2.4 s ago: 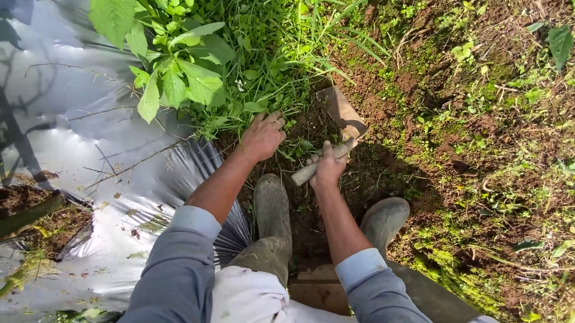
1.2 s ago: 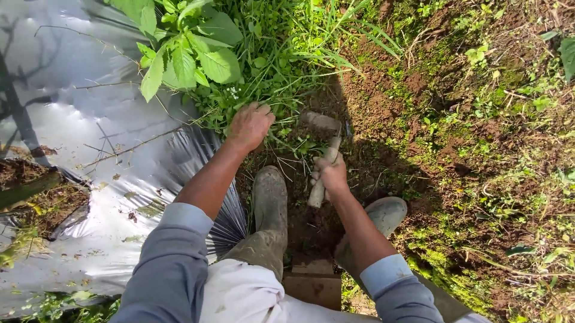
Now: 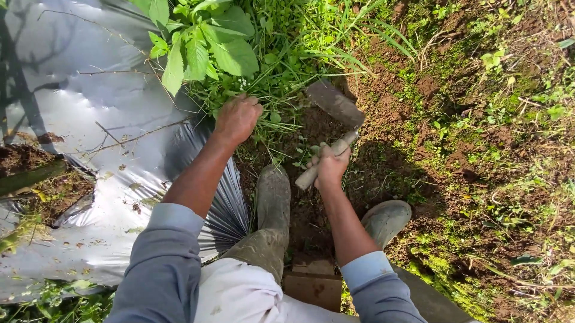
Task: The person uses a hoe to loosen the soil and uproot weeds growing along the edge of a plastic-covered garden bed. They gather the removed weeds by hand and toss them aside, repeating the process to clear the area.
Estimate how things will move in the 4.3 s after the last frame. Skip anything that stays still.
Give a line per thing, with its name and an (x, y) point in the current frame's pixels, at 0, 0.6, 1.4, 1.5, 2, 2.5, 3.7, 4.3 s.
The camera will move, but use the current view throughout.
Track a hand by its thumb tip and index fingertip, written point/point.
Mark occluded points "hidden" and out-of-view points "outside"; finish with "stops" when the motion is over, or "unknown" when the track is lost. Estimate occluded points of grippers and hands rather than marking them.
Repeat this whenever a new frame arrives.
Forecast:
hand hoe with wooden handle: (346, 139) (348, 136) (328, 192) (330, 189) (367, 185) (366, 174) (364, 170) (352, 168)
left hand: (257, 110)/(255, 118) (248, 113)/(248, 116) (306, 180)/(332, 163) (303, 190)/(322, 176) (273, 144)/(265, 121) (294, 141)/(310, 129) (230, 123)/(233, 100) (220, 107)/(218, 103)
right hand: (322, 144)/(331, 145) (329, 137)/(343, 134) (312, 199)/(320, 197) (316, 196)/(324, 197) (339, 193)/(344, 193) (335, 188)/(344, 186) (332, 188)/(336, 186) (326, 184)/(331, 184)

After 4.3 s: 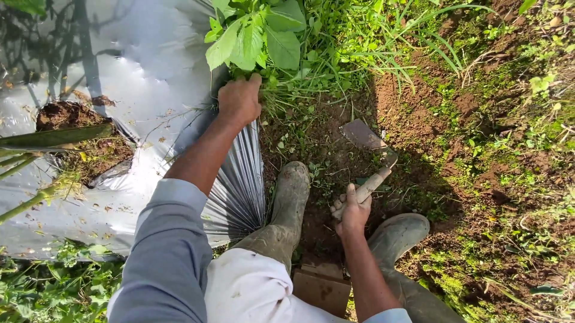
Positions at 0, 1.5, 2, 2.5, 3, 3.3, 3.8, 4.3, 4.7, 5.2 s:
hand hoe with wooden handle: (379, 174) (381, 110) (380, 131) (363, 141) (360, 139) (370, 129) (342, 139) (364, 126) (346, 123) (345, 91)
left hand: (257, 97)/(256, 92) (302, 139)/(304, 133) (300, 141)/(306, 132) (298, 142)/(304, 136) (305, 132)/(321, 124) (302, 130)/(297, 130) (298, 132)/(290, 134) (293, 131)/(289, 130) (288, 128)/(286, 130) (282, 129)/(283, 127)
right hand: (351, 186)/(354, 187) (347, 123)/(364, 126) (350, 145)/(361, 146) (339, 168)/(355, 168) (339, 162)/(348, 159) (339, 153)/(351, 153) (331, 169)/(338, 163) (339, 152)/(351, 148) (325, 152)/(337, 148) (323, 117)/(332, 115)

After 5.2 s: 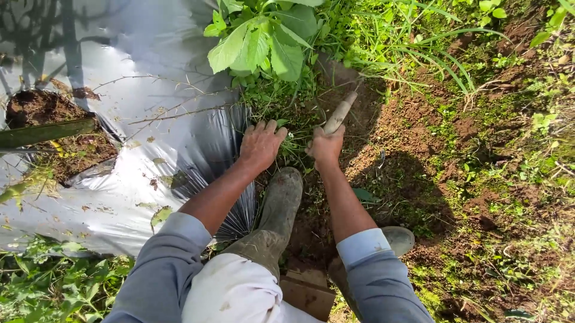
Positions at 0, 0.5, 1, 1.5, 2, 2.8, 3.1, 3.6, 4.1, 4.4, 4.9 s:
hand hoe with wooden handle: (346, 103) (347, 111) (340, 130) (337, 120) (342, 107) (326, 141) (358, 134) (336, 116) (311, 119) (320, 125) (324, 106)
bunch of uprooted weeds: hidden hidden hidden hidden hidden hidden (293, 147) (279, 134) (279, 132) (285, 133) (283, 117)
left hand: (279, 136)/(280, 134) (279, 137)/(281, 134) (279, 137)/(281, 135) (278, 137)/(280, 136) (276, 142)/(283, 132) (293, 136)/(312, 123) (278, 144)/(272, 146) (264, 137)/(263, 135) (268, 138)/(268, 133) (267, 123)/(283, 95) (261, 109)/(256, 108)
right hand: (321, 127)/(330, 125) (320, 140)/(331, 137) (314, 153)/(327, 151) (312, 147)/(324, 144) (314, 141)/(332, 137) (305, 167)/(317, 163) (325, 157)/(339, 157) (302, 143)/(314, 139) (293, 154)/(302, 145) (304, 157)/(311, 153) (300, 141)/(311, 134)

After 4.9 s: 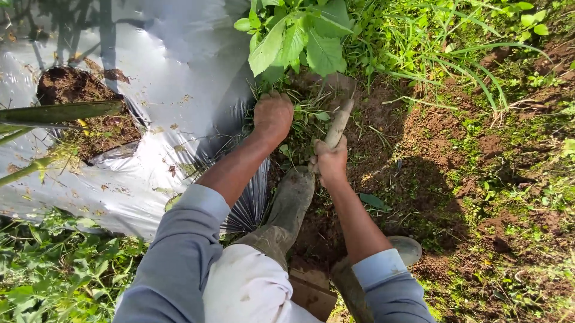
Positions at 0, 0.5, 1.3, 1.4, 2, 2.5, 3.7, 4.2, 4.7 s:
hand hoe with wooden handle: (345, 108) (358, 120) (391, 112) (361, 104) (358, 157) (423, 154) (369, 154) (435, 144) (457, 100)
bunch of uprooted weeds: (301, 115) (306, 133) (324, 182) (322, 183) (322, 204) (342, 166) (353, 171) (340, 147) (310, 108)
left hand: (281, 105)/(276, 104) (296, 145)/(298, 137) (303, 187)/(314, 177) (303, 185)/(314, 180) (306, 196)/(320, 205) (320, 157)/(334, 152) (347, 149)/(350, 149) (320, 145)/(326, 129) (290, 121)/(292, 102)
right hand: (317, 141)/(328, 135) (327, 153)/(337, 146) (353, 135)/(366, 131) (339, 137)/(349, 130) (363, 194)/(368, 180) (384, 175)/(394, 176) (356, 194)/(365, 184) (392, 170)/(405, 175) (415, 126)/(431, 100)

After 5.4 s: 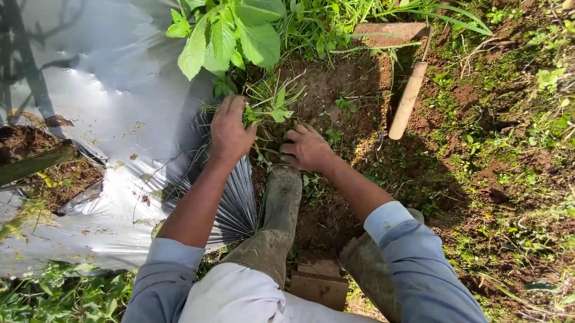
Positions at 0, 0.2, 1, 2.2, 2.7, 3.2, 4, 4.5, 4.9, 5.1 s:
bunch of uprooted weeds: (265, 108) (271, 107) (273, 110) (265, 97) (248, 90) (247, 90) (256, 93) (304, 121) (301, 117) (298, 118)
left hand: (254, 123)/(247, 101) (256, 126)/(251, 105) (260, 126)/(256, 106) (255, 116)/(245, 97) (244, 108)/(228, 88) (242, 109)/(227, 89) (250, 113)/(237, 89) (284, 136)/(283, 113) (282, 135)/(279, 112) (282, 137)/(277, 115)
right hand: (284, 155)/(284, 147) (347, 119)/(348, 110) (351, 131)/(355, 114) (356, 117)/(366, 97) (287, 137)/(285, 114) (314, 120)/(309, 99) (313, 126)/(315, 108) (365, 193)/(356, 182) (362, 137)/(361, 122) (338, 141)/(354, 116)

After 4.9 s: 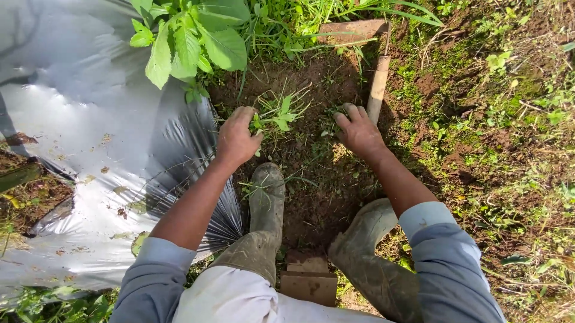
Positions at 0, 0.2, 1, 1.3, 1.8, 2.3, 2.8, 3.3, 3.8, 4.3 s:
bunch of uprooted weeds: (276, 116) (273, 117) (289, 135) (304, 130) (468, 147) (181, 285) outside outside hidden hidden
left hand: (259, 135)/(254, 112) (260, 137)/(253, 116) (281, 154)/(270, 128) (294, 147)/(276, 115) (434, 188)/(421, 111) (244, 265)/(161, 227) outside outside outside/(171, 273) (273, 177)/(269, 161)
right hand: (339, 132)/(336, 117) (315, 137)/(328, 112) (304, 172)/(315, 149) (307, 152)/(325, 133) (461, 172)/(451, 136) outside/(204, 234) outside (291, 220)/(270, 191) (364, 160)/(382, 151) (369, 158)/(384, 149)

